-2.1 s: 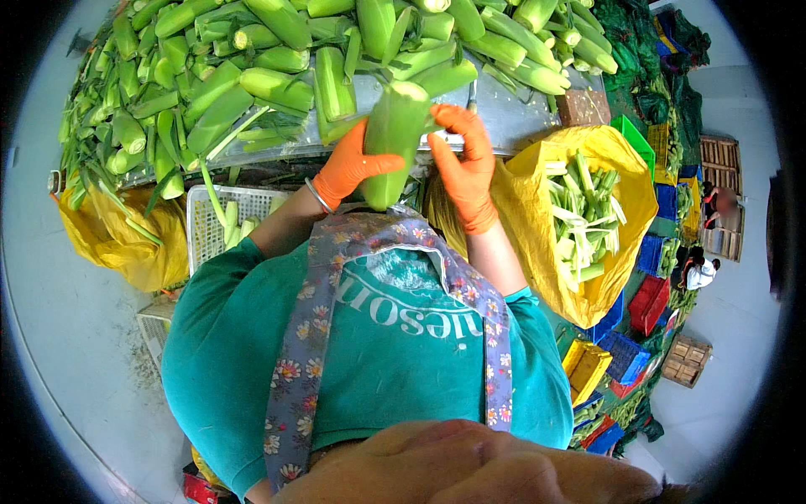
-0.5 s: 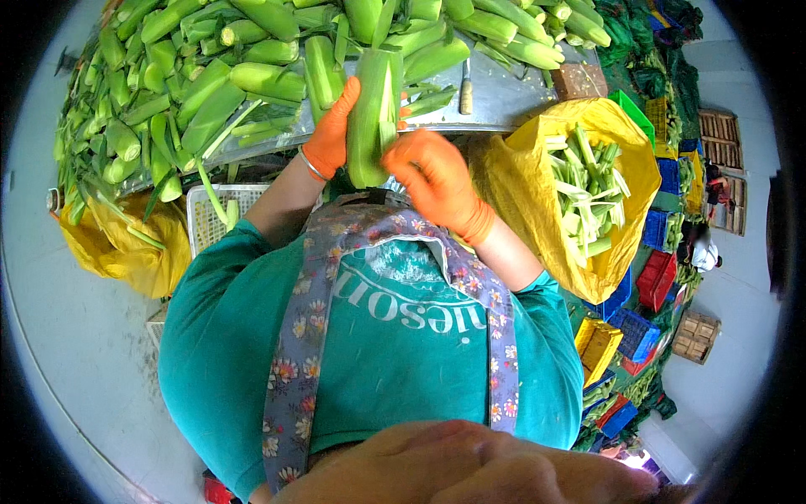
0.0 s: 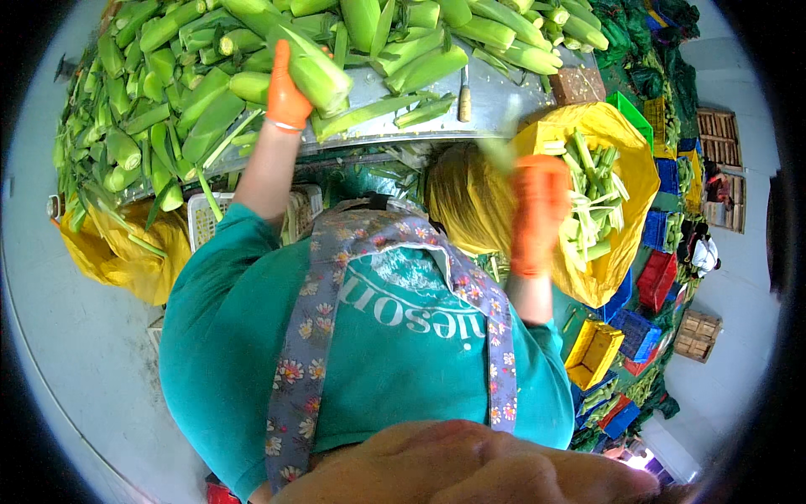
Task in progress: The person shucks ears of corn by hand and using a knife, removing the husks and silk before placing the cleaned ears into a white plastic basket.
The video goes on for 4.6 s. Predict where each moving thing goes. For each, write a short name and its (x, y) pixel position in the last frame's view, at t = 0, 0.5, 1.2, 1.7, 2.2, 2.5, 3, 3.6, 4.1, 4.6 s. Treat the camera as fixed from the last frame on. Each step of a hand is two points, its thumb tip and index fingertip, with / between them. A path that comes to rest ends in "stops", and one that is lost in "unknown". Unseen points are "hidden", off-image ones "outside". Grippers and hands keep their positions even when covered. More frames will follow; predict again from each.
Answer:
ear of corn: (311, 69) (425, 116) (420, 128) (425, 122) (424, 110) (409, 130) (424, 115) (432, 135) (371, 88) (428, 114)
left hand: (278, 45)/(317, 44) (432, 117)/(438, 93) (424, 150)/(435, 117) (419, 121)/(429, 94) (432, 98)/(429, 85) (403, 82)/(438, 92) (446, 124)/(434, 92) (443, 137)/(441, 96) (357, 72)/(368, 33) (433, 135)/(453, 90)
right hand: (532, 161)/(528, 158) (436, 102)/(447, 82) (456, 96)/(452, 86) (468, 100)/(458, 92) (463, 109)/(447, 103) (497, 112)/(478, 102) (632, 175)/(655, 188) (472, 111)/(458, 105) (649, 189)/(655, 186) (452, 113)/(456, 109)

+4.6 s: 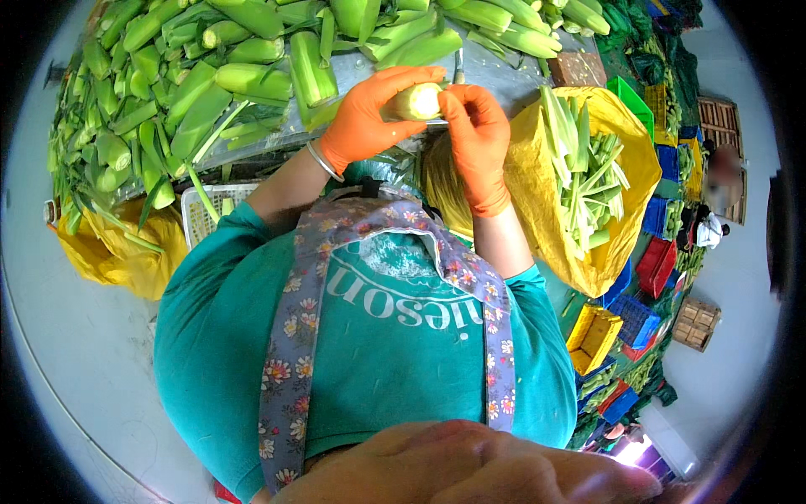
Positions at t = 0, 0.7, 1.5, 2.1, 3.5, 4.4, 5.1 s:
ear of corn: (416, 102) (402, 103) (398, 112) (393, 109) (392, 127) (366, 114) (267, 212)
ear of corn: (424, 50) (424, 50) (424, 50) (424, 50) (424, 50) (424, 50) (394, 60)
left hand: (421, 124)/(441, 76) (405, 121)/(420, 74) (403, 120)/(410, 64) (392, 99)/(398, 55) (388, 74)/(409, 63) (385, 122)/(384, 88) (278, 221)/(263, 224)
right hand: (440, 100)/(445, 96) (432, 99)/(434, 107) (416, 117)/(424, 111) (434, 126)/(439, 129) (420, 116)/(426, 108) (446, 141)/(449, 116) (403, 78)/(393, 55)

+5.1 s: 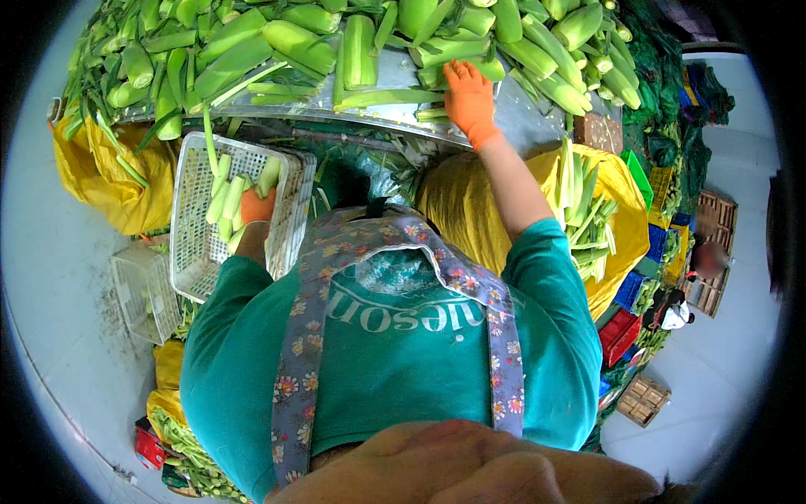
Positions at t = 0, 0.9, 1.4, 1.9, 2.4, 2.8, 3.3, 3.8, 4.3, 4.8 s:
ear of corn: (461, 73) (492, 138) (544, 218) (559, 229) (554, 202) (541, 180) (544, 125) (557, 225) (565, 241) (583, 245)
left hand: (275, 191)/(258, 189) (461, 178)/(470, 135) (488, 234)/(511, 197) (509, 231)/(526, 206) (503, 170)/(515, 186) (496, 145)/(508, 148) (536, 113)/(545, 142) (538, 235)/(552, 205) (539, 255)/(555, 229) (548, 247)/(566, 216)
right hand: (448, 93)/(448, 69) (509, 153)/(530, 123) (553, 219)/(563, 212) (540, 244)/(555, 245) (507, 240)/(509, 231) (564, 200)/(553, 184) (610, 232)/(618, 228) (574, 220)/(583, 206) (581, 226)/(575, 218) (594, 240)/(585, 229)

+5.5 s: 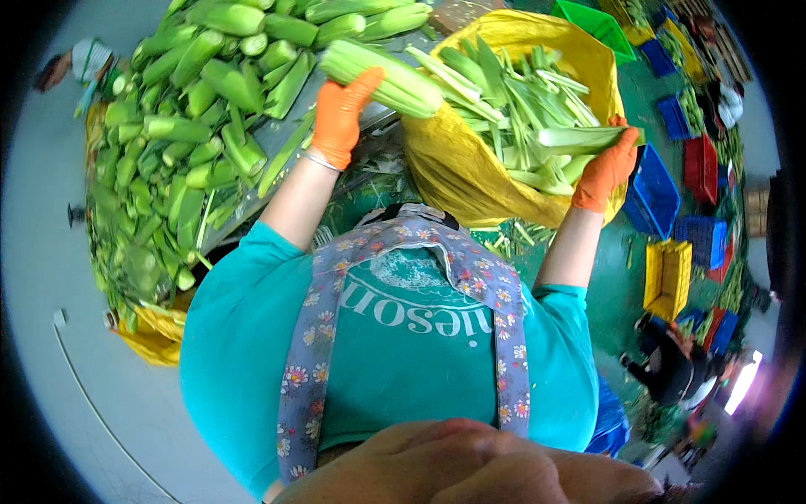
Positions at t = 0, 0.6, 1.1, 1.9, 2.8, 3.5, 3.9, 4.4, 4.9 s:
ear of corn: (382, 79) (320, 202) (233, 437) hidden hidden hidden hidden hidden hidden
ear of corn: (193, 214) (193, 214) (193, 214) (193, 214) (196, 210) (253, 166) (336, 122) (439, 144) (473, 150)
left hand: (375, 74)/(373, 63) (309, 197)/(314, 188) (248, 434)/(249, 420) (182, 190)/(170, 184) (203, 211)/(185, 196) (230, 181)/(233, 153) (344, 142)/(347, 111) (436, 184)/(450, 138) (453, 148)/(471, 134)
right hand: (626, 130)/(621, 120) (385, 163)/(376, 153) (316, 179)/(310, 174) (390, 182)/(389, 174) (356, 195)/(354, 187) (300, 149)/(291, 165) (358, 155)/(360, 118) (465, 141)/(471, 115) (503, 131)/(512, 124)

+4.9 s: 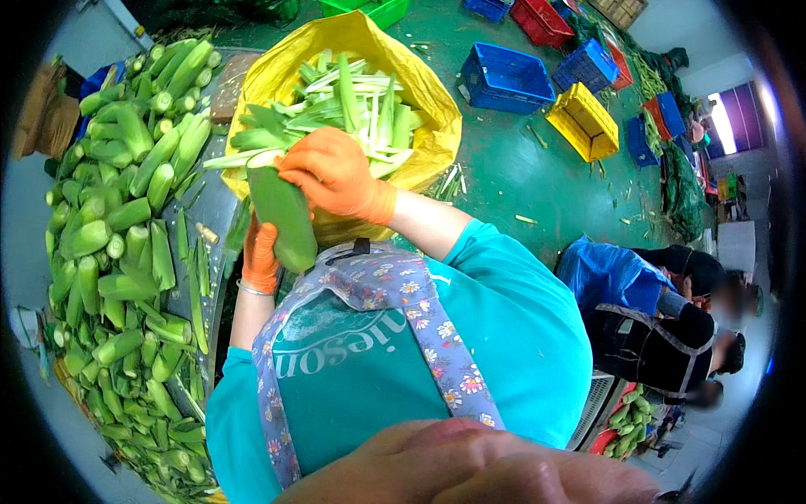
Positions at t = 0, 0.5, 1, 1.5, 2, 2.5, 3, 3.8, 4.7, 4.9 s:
ear of corn: (282, 212) (281, 204) (301, 172) (292, 168) (254, 151) (292, 142) (308, 148) (330, 140) (297, 154) (248, 210)
left hand: (269, 223)/(286, 193) (254, 185)/(291, 174) (267, 136)/(289, 126) (265, 133)/(279, 128) (229, 125)/(243, 118) (302, 126)/(300, 118) (317, 137)/(309, 127) (333, 126)/(322, 121) (318, 171)/(286, 135) (271, 230)/(233, 207)
right hand: (287, 178)/(285, 169) (302, 180)/(294, 170) (291, 131)/(289, 123) (280, 130)/(279, 126) (294, 123)/(303, 95) (314, 132)/(315, 109) (327, 129)/(326, 116) (357, 103)/(351, 111) (333, 93)/(329, 79) (293, 142)/(289, 132)

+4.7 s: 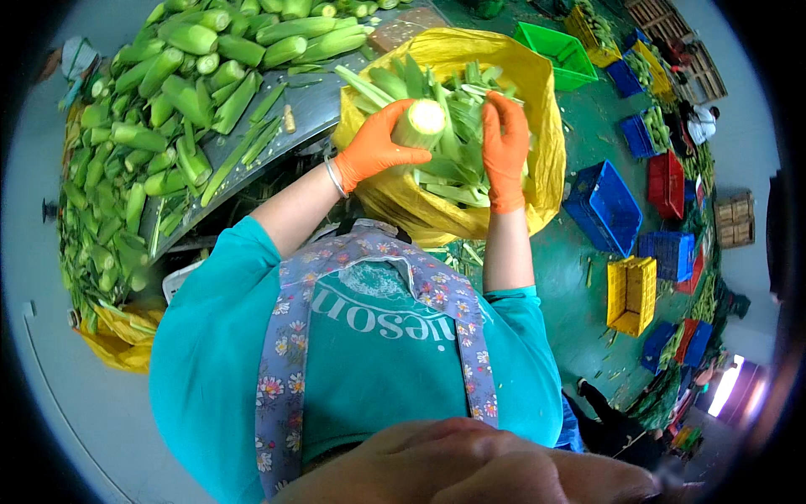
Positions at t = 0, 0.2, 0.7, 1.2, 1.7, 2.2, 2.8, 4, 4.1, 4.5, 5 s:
ear of corn: (419, 126) (337, 130) (220, 304) hidden hidden hidden hidden hidden hidden hidden hidden
ear of corn: (285, 50) (285, 50) (285, 50) (283, 87) (267, 126) (311, 131) (311, 90) (445, 129) (442, 128) (431, 126) (410, 117)
left hand: (426, 154)/(426, 106) (348, 162)/(336, 118) (229, 307)/(217, 311) (260, 182)/(266, 169) (305, 144)/(301, 113) (329, 141)/(344, 121) (305, 64)/(342, 65) (450, 154)/(458, 127) (448, 153)/(456, 127) (443, 154)/(448, 123) (422, 141)/(426, 116)
right hand: (487, 109)/(492, 96) (425, 116)/(428, 105) (314, 97)/(319, 81) (286, 86)/(306, 87) (294, 114)/(288, 83) (345, 132)/(342, 125) (367, 105)/(363, 108) (469, 113)/(472, 109) (464, 114)/(469, 108) (458, 113)/(458, 108) (471, 102)/(459, 101)

